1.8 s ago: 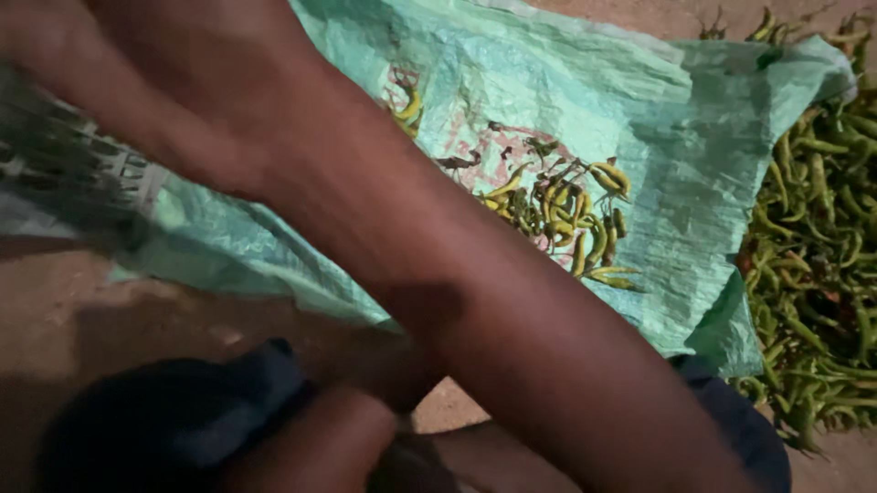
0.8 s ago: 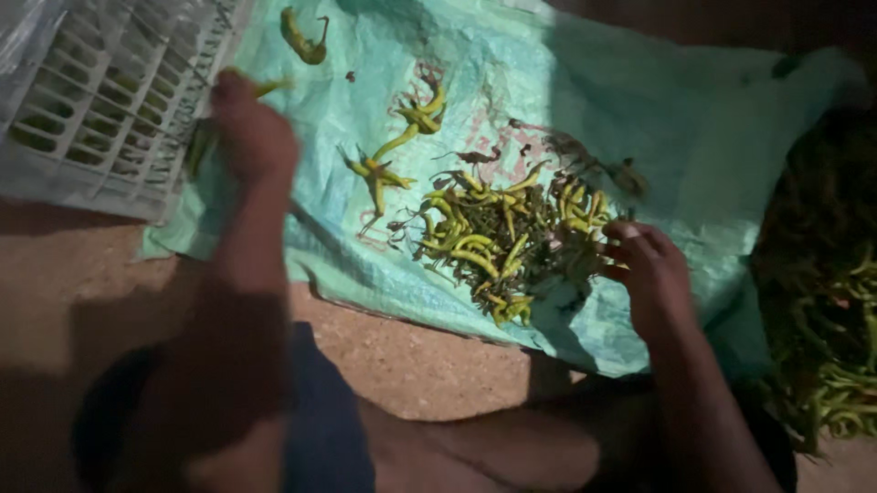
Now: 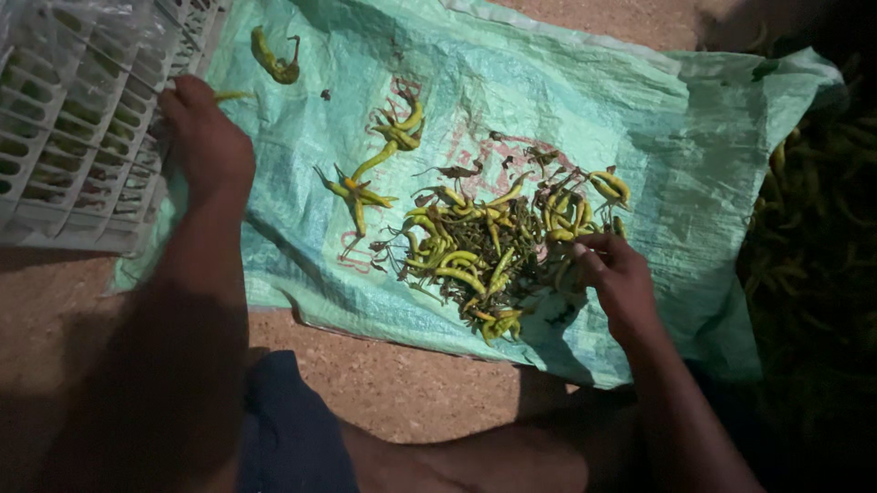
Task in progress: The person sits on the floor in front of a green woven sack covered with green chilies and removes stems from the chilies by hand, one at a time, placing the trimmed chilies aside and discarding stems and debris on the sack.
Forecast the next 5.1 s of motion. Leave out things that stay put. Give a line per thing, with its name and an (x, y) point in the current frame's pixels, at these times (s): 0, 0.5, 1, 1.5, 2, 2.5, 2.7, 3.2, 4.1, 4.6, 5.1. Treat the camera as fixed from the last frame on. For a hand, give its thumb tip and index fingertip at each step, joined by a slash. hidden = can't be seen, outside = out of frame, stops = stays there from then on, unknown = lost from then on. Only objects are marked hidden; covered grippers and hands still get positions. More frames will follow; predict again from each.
small yellow-green chili: (191, 126) (202, 99) hidden hidden hidden hidden hidden hidden hidden hidden hidden
slender green chili: (230, 96) (230, 96) (252, 91) (253, 115) hidden hidden hidden hidden hidden hidden hidden
left hand: (213, 113)/(198, 83) (247, 122)/(231, 105) (226, 98)/(219, 91) (236, 117)/(234, 110) unknown
right hand: (579, 251)/(577, 246) (576, 256)/(574, 251) (576, 257)/(574, 252) (577, 255)/(575, 251) (575, 252)/(576, 248) (576, 247)/(575, 245) (581, 242)/(582, 241) (577, 242)/(583, 229) (516, 260)/(523, 246) (514, 266)/(520, 261) (497, 298)/(492, 279)

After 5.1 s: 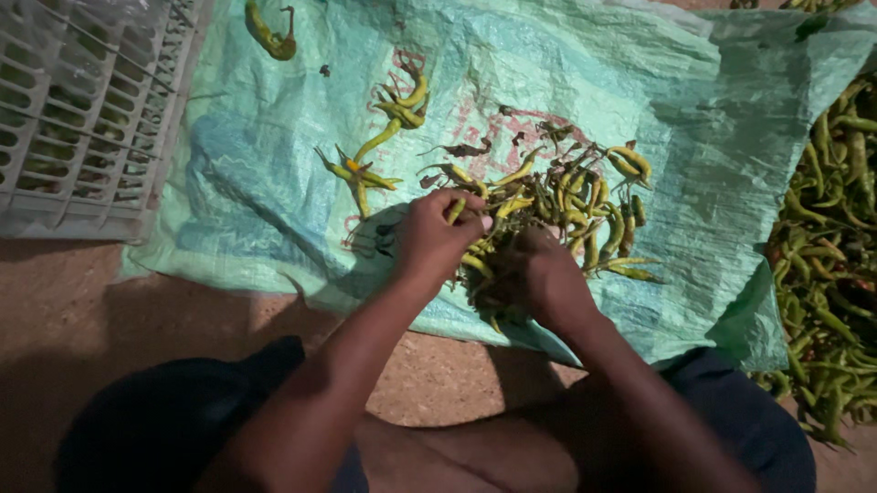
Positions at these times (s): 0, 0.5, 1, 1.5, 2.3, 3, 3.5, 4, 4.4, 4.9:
bunch of green chilies: (456, 210) (495, 254) (494, 247) (460, 206) (482, 218) (504, 229) (486, 259) (451, 206) (484, 229) (493, 239)
left hand: (486, 218)/(481, 204) (512, 246)/(511, 232) (510, 255)/(500, 268) (478, 212)/(469, 208) (469, 259)/(468, 249) (514, 239)/(509, 213) (504, 256)/(500, 262) (472, 220)/(466, 214) (497, 228)/(500, 226) (505, 231)/(514, 239)
right hand: (508, 280)/(504, 261) (529, 240)/(524, 233) (535, 242)/(540, 240) (513, 272)/(520, 258) (517, 255)/(507, 230) (529, 239)/(525, 221) (530, 248)/(530, 247) (501, 254)/(505, 223) (514, 241)/(515, 213) (538, 228)/(534, 225)

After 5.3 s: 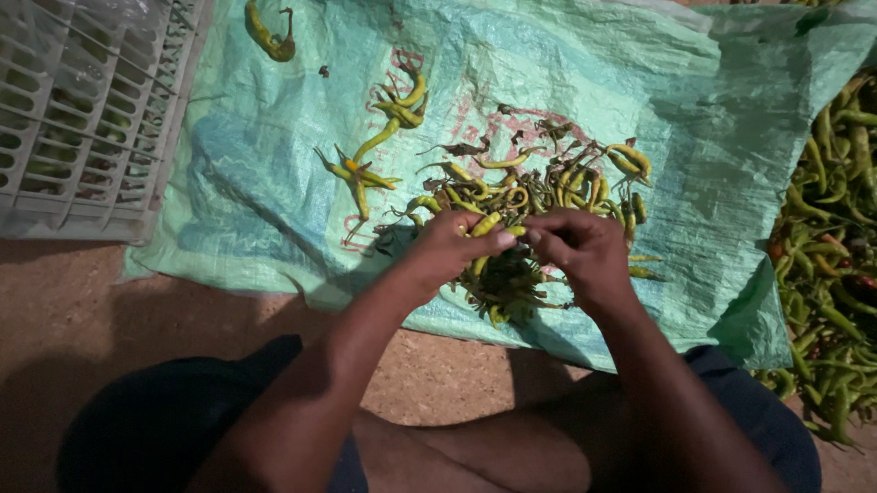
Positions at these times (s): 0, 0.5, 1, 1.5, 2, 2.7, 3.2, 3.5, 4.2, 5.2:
bunch of green chilies: (488, 233) (485, 237) (489, 236) (493, 235) (481, 238) (477, 223) (473, 221) (478, 231) (450, 196) (465, 206)
curved green chili: hidden hidden hidden hidden hidden hidden hidden hidden (465, 251) (497, 261)
left hand: (510, 240)/(504, 242) (510, 243)/(502, 243) (512, 246)/(494, 235) (512, 243)/(497, 243) (499, 234)/(498, 237) (496, 220)/(492, 216) (493, 217)/(486, 209) (510, 243)/(489, 230) (453, 200)/(445, 183) (484, 233)/(485, 217)
right hand: (537, 237)/(531, 230) (544, 241)/(536, 243) (535, 249)/(534, 252) (538, 239)/(536, 242) (522, 243)/(524, 234) (535, 230)/(540, 234) (515, 249)/(517, 235) (533, 236)/(537, 243) (496, 264)/(501, 240) (530, 240)/(528, 243)

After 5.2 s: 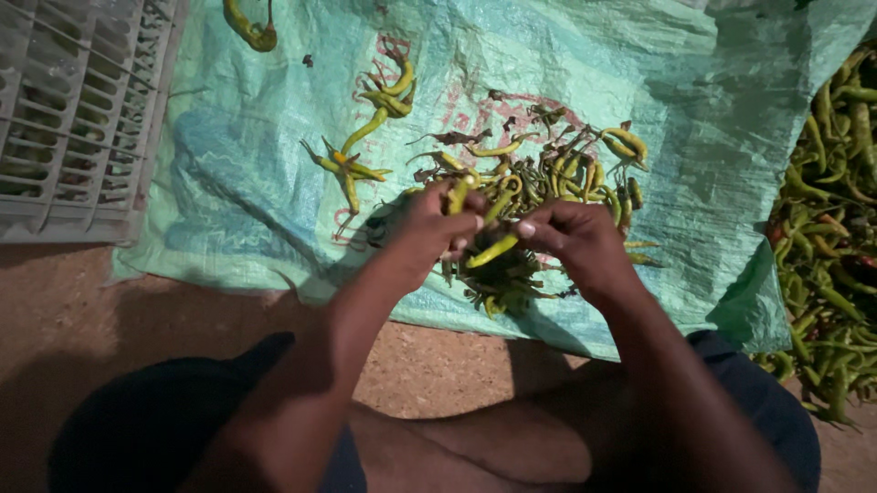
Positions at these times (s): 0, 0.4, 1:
bunch of green chilies: (459, 196) (483, 248) (431, 187)
left hand: (479, 223)/(479, 206) (506, 255)/(490, 255) (459, 187)/(447, 196)
right hand: (526, 229)/(523, 232) (520, 233)/(525, 233) (499, 251)/(486, 232)

